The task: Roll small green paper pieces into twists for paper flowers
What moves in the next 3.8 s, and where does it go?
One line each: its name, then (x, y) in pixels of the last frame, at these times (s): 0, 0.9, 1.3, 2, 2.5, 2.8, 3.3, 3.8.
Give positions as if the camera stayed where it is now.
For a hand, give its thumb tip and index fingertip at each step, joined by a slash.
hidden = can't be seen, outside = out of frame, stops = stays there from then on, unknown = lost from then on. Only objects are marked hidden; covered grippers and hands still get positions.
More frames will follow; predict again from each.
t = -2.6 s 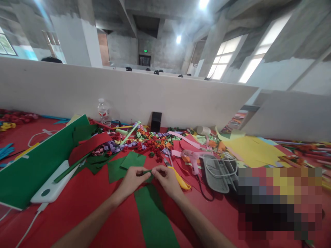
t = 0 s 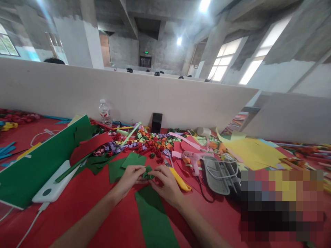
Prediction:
right hand: (152, 179)/(148, 174) (152, 179)/(152, 178) (153, 176)/(156, 175) (151, 178)/(154, 177) (153, 173)/(152, 175) (153, 172)/(153, 178) (154, 173)/(151, 174) (155, 170)/(153, 176)

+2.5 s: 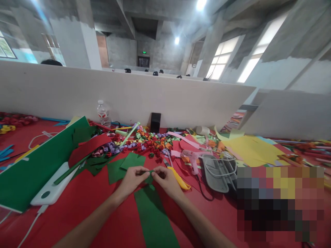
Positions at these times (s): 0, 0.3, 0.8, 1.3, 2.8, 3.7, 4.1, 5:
small folded green paper piece: (148, 177) (148, 177) (148, 175) (149, 175) (149, 172) (147, 175) (146, 174) (146, 169)
left hand: (150, 172)/(151, 172) (150, 172)/(151, 172) (149, 170)/(149, 171) (149, 169)/(149, 171) (150, 170)/(150, 170) (149, 168)/(149, 168) (147, 167)/(147, 165) (149, 170)/(147, 165)
right hand: (152, 173)/(152, 175) (152, 172)/(153, 177) (153, 173)/(150, 174) (154, 170)/(153, 176) (154, 172)/(152, 162) (154, 173)/(151, 173) stops

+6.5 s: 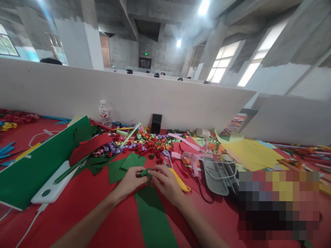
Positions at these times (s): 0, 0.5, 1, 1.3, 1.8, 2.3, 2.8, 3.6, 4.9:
left hand: (150, 178)/(151, 175) (152, 179)/(152, 180) (152, 178)/(153, 182) (152, 176)/(152, 180) (152, 176)/(151, 182) (153, 177)/(152, 184) (151, 171)/(151, 179) (149, 170)/(151, 177) (150, 177)/(152, 179)
right hand: (155, 176)/(148, 172) (153, 174)/(153, 176) (151, 177)/(152, 177) (151, 177)/(152, 177) (151, 176)/(153, 180) (151, 177)/(154, 181) (153, 172)/(152, 175) (151, 182)/(148, 179) (152, 182)/(149, 179)

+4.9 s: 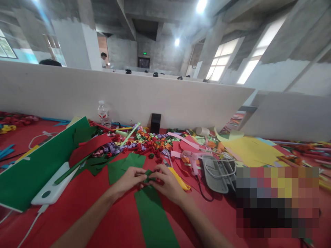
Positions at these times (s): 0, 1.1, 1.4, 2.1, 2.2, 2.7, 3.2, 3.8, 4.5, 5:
small folded green paper piece: (147, 177) (149, 175) (149, 173) (147, 170) (147, 171) (148, 178) (149, 179) (149, 178) (148, 171) (150, 173)
left hand: (150, 176)/(151, 178) (151, 176)/(148, 171) (151, 174)/(148, 170) (148, 168)/(149, 164) (148, 168)/(149, 165) (150, 174)/(154, 177) (151, 177)/(154, 180) (150, 183)/(159, 173) (152, 176)/(155, 170) (152, 174)/(155, 175)
right hand: (152, 181)/(149, 178) (151, 177)/(152, 178) (152, 175)/(154, 180) (155, 174)/(150, 167) (156, 174)/(151, 167) (150, 184)/(148, 179) (152, 185)/(150, 180) (153, 183)/(151, 181) (153, 177)/(150, 173) (152, 178)/(152, 175)

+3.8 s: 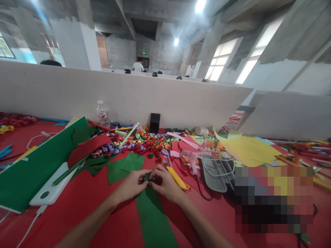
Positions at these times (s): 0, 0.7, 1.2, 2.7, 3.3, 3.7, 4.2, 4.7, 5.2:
small folded green paper piece: (148, 178) (147, 171) (149, 172) (149, 171) (148, 173) stops
left hand: (149, 183)/(158, 173) (151, 175)/(154, 170) (151, 174)/(154, 174) (150, 173)/(152, 174) (149, 173)/(149, 173) (149, 172)/(148, 175) (149, 174)/(146, 169) (148, 173)/(146, 170) (149, 173)/(149, 173)
right hand: (152, 182)/(150, 180) (152, 177)/(149, 173) (151, 178)/(151, 175) (149, 175)/(150, 177) (151, 173)/(152, 181) (151, 171)/(152, 176) (152, 171)/(153, 176) (151, 173)/(152, 176) (152, 172)/(154, 178)

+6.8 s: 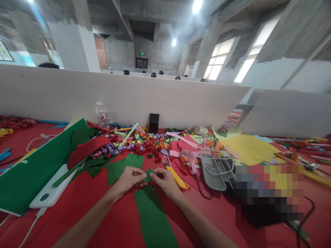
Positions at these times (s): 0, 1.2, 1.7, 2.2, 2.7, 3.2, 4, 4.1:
left hand: (149, 174)/(147, 178) (148, 170)/(146, 163) (148, 168)/(145, 171) (149, 173)/(147, 174) (147, 171)/(143, 172) stops
right hand: (150, 174)/(153, 179) (150, 177)/(149, 173) (151, 175)/(150, 178) (153, 174)/(152, 175) (151, 177)/(147, 175) stops

